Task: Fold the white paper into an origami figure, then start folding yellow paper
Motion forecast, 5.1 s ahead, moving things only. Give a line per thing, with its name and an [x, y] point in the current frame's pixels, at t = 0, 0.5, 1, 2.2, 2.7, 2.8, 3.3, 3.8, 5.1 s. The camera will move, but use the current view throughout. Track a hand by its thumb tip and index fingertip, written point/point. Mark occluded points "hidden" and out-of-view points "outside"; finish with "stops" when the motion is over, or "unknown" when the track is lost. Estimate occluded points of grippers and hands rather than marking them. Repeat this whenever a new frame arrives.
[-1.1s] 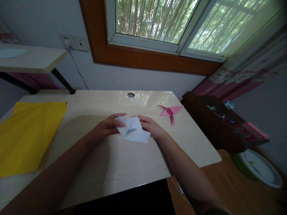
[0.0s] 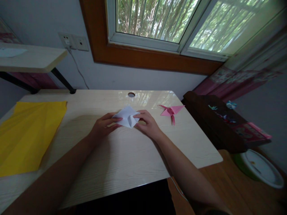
white origami paper: [128, 117] [127, 117] [127, 118] [129, 119] [127, 120] [127, 120] [125, 120] [126, 124] [126, 136]
right hand: [135, 124]/[133, 118] [134, 124]/[130, 118] [133, 129]/[133, 128] [134, 122]/[138, 110] [135, 121]/[134, 116] [136, 121]/[134, 117] [134, 124]/[131, 120] [132, 128]/[130, 123] [134, 129]/[132, 124]

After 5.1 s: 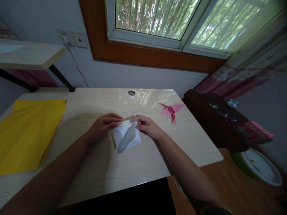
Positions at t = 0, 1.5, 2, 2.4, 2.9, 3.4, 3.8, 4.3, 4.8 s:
white origami paper: [126, 135] [127, 117] [126, 119] [127, 117] [126, 116] [126, 119] [124, 123] [125, 121] [126, 123]
left hand: [118, 125]/[123, 121] [118, 117]/[116, 121] [118, 115]/[117, 111] [122, 123]/[120, 109] [123, 128]/[125, 119] [122, 127]/[124, 114] [121, 124]/[112, 103] [122, 121]/[111, 103] [126, 126]/[118, 105]
right hand: [134, 127]/[132, 123] [137, 117]/[136, 116] [135, 119]/[134, 116] [136, 117]/[136, 112] [132, 124]/[131, 121] [130, 127]/[128, 116] [130, 121]/[128, 120] [134, 119]/[131, 120] [128, 123]/[130, 123]

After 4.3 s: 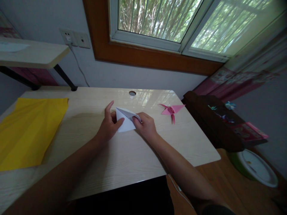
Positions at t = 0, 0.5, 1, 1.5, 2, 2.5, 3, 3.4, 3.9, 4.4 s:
white origami paper: [126, 120] [127, 122] [130, 124] [127, 118] [129, 114] stops
left hand: [124, 120]/[113, 103] [127, 125]/[119, 104] [128, 128]/[120, 105] [120, 117]/[119, 107] [123, 116]/[115, 107] [124, 118]/[123, 117] [121, 116]/[119, 118] [118, 115]/[116, 117] [124, 119]/[121, 118] [121, 114]/[118, 111]
right hand: [135, 118]/[132, 119] [129, 122]/[131, 122] [131, 121]/[134, 122] [135, 117]/[137, 120] [137, 116]/[138, 118] [132, 119]/[134, 119] [133, 118]/[136, 122] [137, 115]/[137, 118] [135, 117]/[134, 118] [136, 115]/[137, 117]

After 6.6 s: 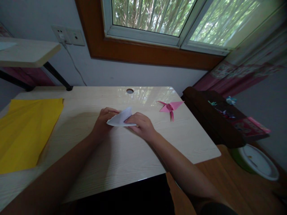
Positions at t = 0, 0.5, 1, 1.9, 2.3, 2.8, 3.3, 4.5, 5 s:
white origami paper: [120, 119] [122, 120] [123, 124] [122, 115] [124, 115] [125, 120] [126, 120] [125, 114] [121, 118]
left hand: [120, 120]/[120, 118] [121, 123]/[121, 122] [119, 120]/[119, 116] [118, 120]/[121, 116] [115, 114]/[116, 109] [118, 118]/[118, 112] [118, 118]/[118, 111] [121, 123]/[122, 121] [117, 116]/[114, 107]
right hand: [127, 127]/[125, 125] [127, 125]/[128, 116] [131, 120]/[131, 117] [135, 119]/[131, 115] [135, 116]/[134, 116] [134, 117]/[134, 116] [134, 117]/[134, 113] [134, 116]/[133, 113] [129, 121]/[128, 112]

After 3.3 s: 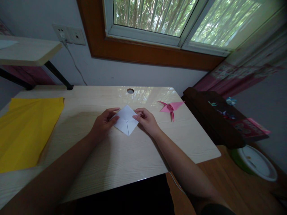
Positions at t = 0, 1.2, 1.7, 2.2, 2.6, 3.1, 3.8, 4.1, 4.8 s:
white origami paper: [126, 120] [126, 114] [121, 117] [123, 120] [123, 122] [126, 120] [125, 117] stops
left hand: [119, 118]/[119, 110] [122, 123]/[123, 121] [117, 115]/[115, 107] [123, 120]/[118, 108] [123, 122]/[121, 110] [121, 119]/[124, 113] [118, 115]/[120, 119] [118, 114]/[121, 110] [119, 115]/[123, 114]
right hand: [134, 117]/[135, 113] [135, 116]/[134, 113] [130, 121]/[129, 112] [125, 125]/[123, 115] [126, 125]/[122, 116] [133, 120]/[127, 114] [131, 117]/[128, 116] [131, 116]/[128, 112] [132, 115]/[127, 112]

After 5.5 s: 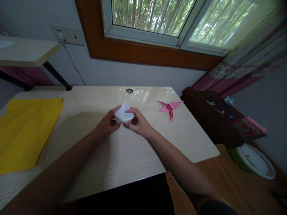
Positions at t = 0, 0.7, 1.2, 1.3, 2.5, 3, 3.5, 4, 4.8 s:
white origami paper: [124, 114] [127, 117] [124, 116] [124, 116] [122, 113] [122, 113] [122, 115] [122, 119] [121, 121]
left hand: [122, 124]/[121, 107] [120, 126]/[125, 109] [113, 123]/[122, 108] [113, 123]/[122, 108] [114, 116]/[117, 105] [114, 115]/[117, 105] [112, 112]/[113, 107] [113, 114]/[114, 109] [112, 116]/[116, 110]
right hand: [125, 126]/[126, 112] [126, 128]/[127, 111] [130, 124]/[127, 108] [130, 124]/[127, 108] [134, 119]/[130, 106] [135, 118]/[130, 106] [135, 114]/[130, 110] [134, 117]/[130, 111] [133, 120]/[128, 118]

